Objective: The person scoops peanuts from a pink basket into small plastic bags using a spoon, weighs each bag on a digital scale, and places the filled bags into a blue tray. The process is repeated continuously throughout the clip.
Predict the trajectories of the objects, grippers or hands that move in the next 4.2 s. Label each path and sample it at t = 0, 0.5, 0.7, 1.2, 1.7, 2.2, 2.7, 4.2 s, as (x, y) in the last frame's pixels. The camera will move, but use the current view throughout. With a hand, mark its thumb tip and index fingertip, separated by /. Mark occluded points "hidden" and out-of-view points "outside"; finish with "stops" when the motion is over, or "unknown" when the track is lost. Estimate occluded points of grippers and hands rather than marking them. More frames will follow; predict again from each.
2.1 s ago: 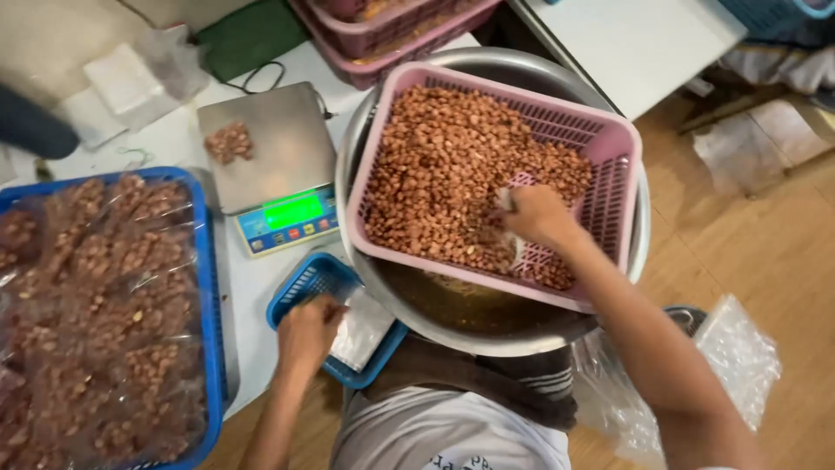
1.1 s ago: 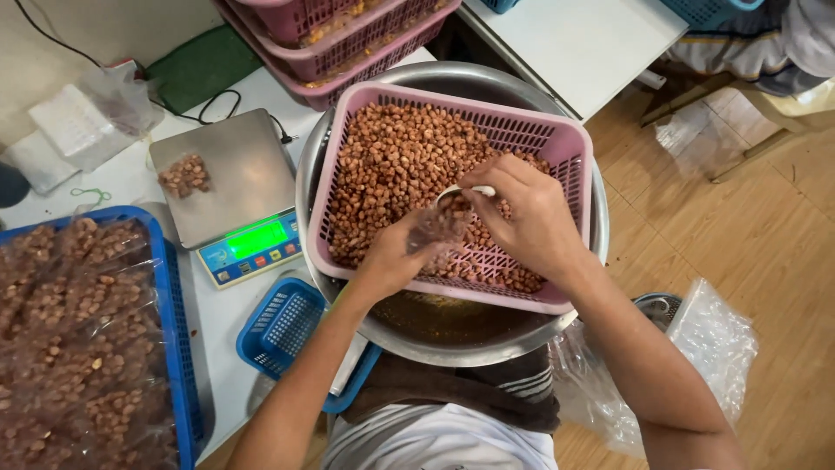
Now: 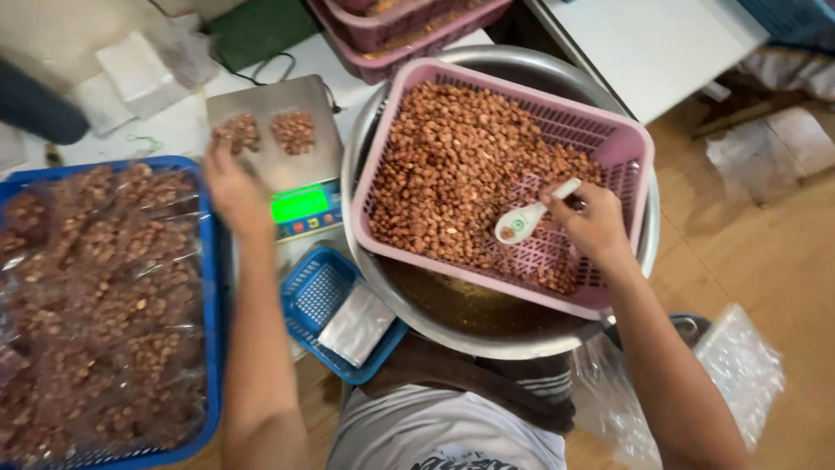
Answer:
white plastic spoon: (534, 214) (528, 199) (536, 197) (554, 172) (515, 189) (548, 214) (577, 252) (569, 185)
small clear peanut bag: (236, 133) (317, 170) (423, 205) (480, 224) (457, 234) (423, 267) outside hidden
left hand: (240, 163)/(227, 135) (325, 166)/(293, 143) (435, 235)/(426, 191) (476, 246)/(479, 203) (468, 252)/(469, 215) (441, 253)/(450, 248) outside (310, 322)/(296, 316)
right hand: (539, 204)/(543, 195) (538, 188)/(537, 187) (552, 191)/(548, 182) (570, 172)/(567, 169) (521, 201)/(531, 201) (507, 196)/(505, 183) (535, 225)/(539, 222) (579, 169)/(584, 180)

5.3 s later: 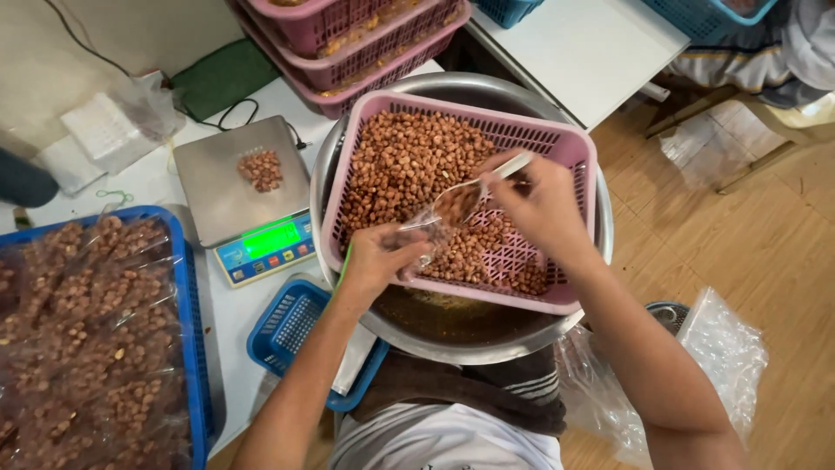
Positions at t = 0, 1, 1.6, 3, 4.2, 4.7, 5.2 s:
white plastic spoon: (479, 188) (525, 198) (519, 208) (465, 212) (512, 170) (521, 199) (510, 214)
small clear peanut bag: (261, 170) hidden (239, 222) hidden hidden hidden hidden
small clear peanut bag: (420, 240) (259, 157) (209, 179) (209, 179) (209, 179) (209, 179) (217, 220)
small clear peanut bag: hidden hidden hidden (288, 309) (456, 231) (271, 161) (258, 158)
left hand: (430, 254)/(424, 238) (272, 147)/(275, 144) (204, 212)/(204, 208) (281, 319)/(296, 314) (470, 236)/(467, 221) (279, 159)/(287, 165) (170, 219)/(166, 219)
right hand: (485, 185)/(484, 172) (531, 184)/(532, 176) (526, 197)/(541, 194) (465, 215)/(465, 212) (526, 161)/(524, 155) (528, 187)/(530, 188) (517, 201)/(520, 196)

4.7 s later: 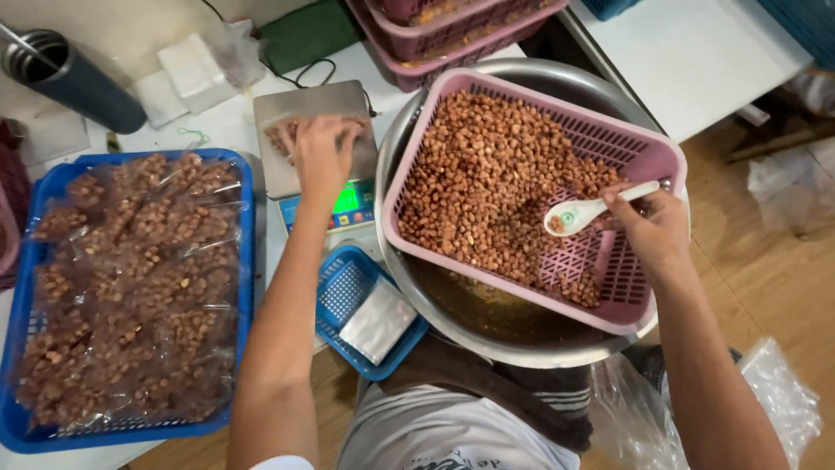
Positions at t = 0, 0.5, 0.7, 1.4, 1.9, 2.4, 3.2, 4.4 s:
white plastic spoon: (594, 209) (575, 222) (583, 226) (536, 230) (547, 216) (565, 197) (616, 183) (603, 197)
small clear peanut bag: (280, 137) (285, 179) (115, 263) hidden hidden hidden hidden hidden
small clear peanut bag: (344, 129) (332, 124) (332, 124) (332, 124) (332, 124) (332, 124) (332, 124) (513, 235)
small clear peanut bag: hidden hidden hidden hidden (427, 252) (514, 234) (494, 222) (275, 139)
left hand: (353, 129)/(359, 136) (247, 171)/(243, 170) (79, 267)/(84, 265) (363, 302)/(357, 305) (437, 262)/(438, 262) (526, 248)/(525, 224) (500, 220)/(506, 212) (514, 270)/(526, 208)
right hand: (604, 198)/(605, 199) (586, 210)/(590, 206) (589, 215)/(594, 213) (530, 231)/(543, 230) (555, 204)/(553, 200) (574, 193)/(569, 189) (632, 174)/(635, 166) (621, 187)/(619, 183)

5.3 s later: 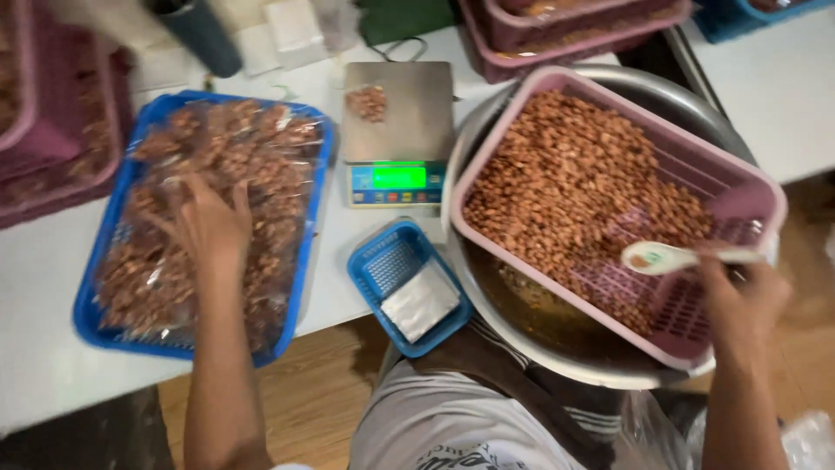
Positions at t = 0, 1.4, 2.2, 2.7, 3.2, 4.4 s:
white plastic spoon: (684, 257) (654, 202) (693, 223) (657, 234) (703, 212) (658, 252)
small clear peanut bag: (367, 103) (367, 103) (367, 103) (374, 106) (569, 230) hidden
small clear peanut bag: hidden (573, 232) (510, 143) (415, 114) stops
left hand: (240, 185)/(192, 176) (590, 246)/(593, 224) (527, 139)/(528, 136) (366, 113)/(365, 109) (571, 258)/(588, 193) (239, 116)/(197, 97)
right hand: (703, 252)/(714, 247) (656, 202)/(656, 194) (718, 212)/(718, 208) (680, 225)/(685, 215) (724, 204)/(724, 198) (684, 242)/(685, 245)

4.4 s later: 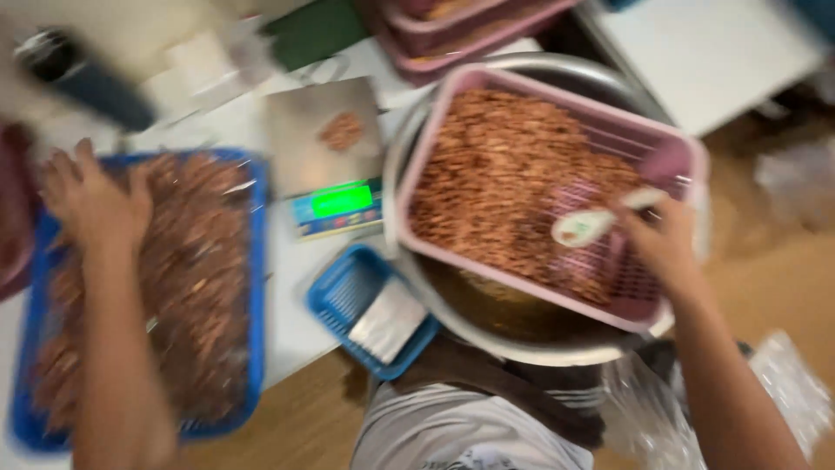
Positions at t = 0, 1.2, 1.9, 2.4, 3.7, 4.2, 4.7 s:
white plastic spoon: (604, 218) (578, 181) (617, 173) (586, 208) (537, 200) (537, 216) (555, 196)
small clear peanut bag: hidden (489, 224) (536, 233) (311, 129) stops
small clear peanut bag: hidden hidden hidden hidden hidden (428, 238) (515, 224)
left hand: (154, 169)/(103, 158) (492, 237)/(486, 223) (534, 226)/(535, 217) (321, 134)/(322, 127) (371, 291)/(368, 291) (432, 250)/(433, 247) (527, 232)/(528, 212)
right hand: (625, 204)/(627, 207) (590, 169)/(591, 159) (633, 162)/(633, 156) (592, 205)/(595, 197) (537, 212)/(544, 210) (546, 203)/(547, 200) (557, 194)/(553, 188)

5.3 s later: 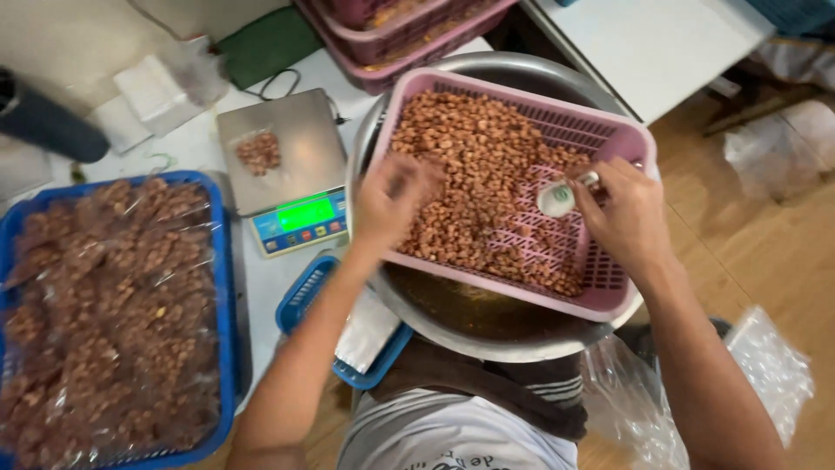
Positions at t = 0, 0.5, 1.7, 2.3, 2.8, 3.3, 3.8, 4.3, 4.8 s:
white plastic spoon: (566, 193) (550, 210) (476, 229) (601, 223) (557, 163) (513, 202) (503, 222) (500, 198) (552, 175)
small clear peanut bag: (257, 151) (254, 147) (454, 262) hidden hidden hidden hidden hidden hidden
small clear peanut bag: (417, 180) (302, 133) stops
small clear peanut bag: hidden hidden hidden hidden hidden (326, 289) (411, 233) (468, 226) (479, 245)
left hand: (436, 180)/(433, 175) (258, 170)/(248, 153) (475, 268)/(463, 197) (124, 281)/(129, 275) (306, 318)/(294, 294) (314, 295)/(324, 286) (420, 245)/(422, 241) (484, 239)/(475, 225) (481, 228)/(487, 228)
right hand: (569, 183)/(575, 183) (554, 205)/(554, 202) (483, 246)/(477, 230) (545, 216)/(543, 192) (563, 154)/(572, 162) (518, 202)/(511, 200) (502, 219)/(502, 214) (505, 196)/(496, 192) (561, 166)/(567, 156)

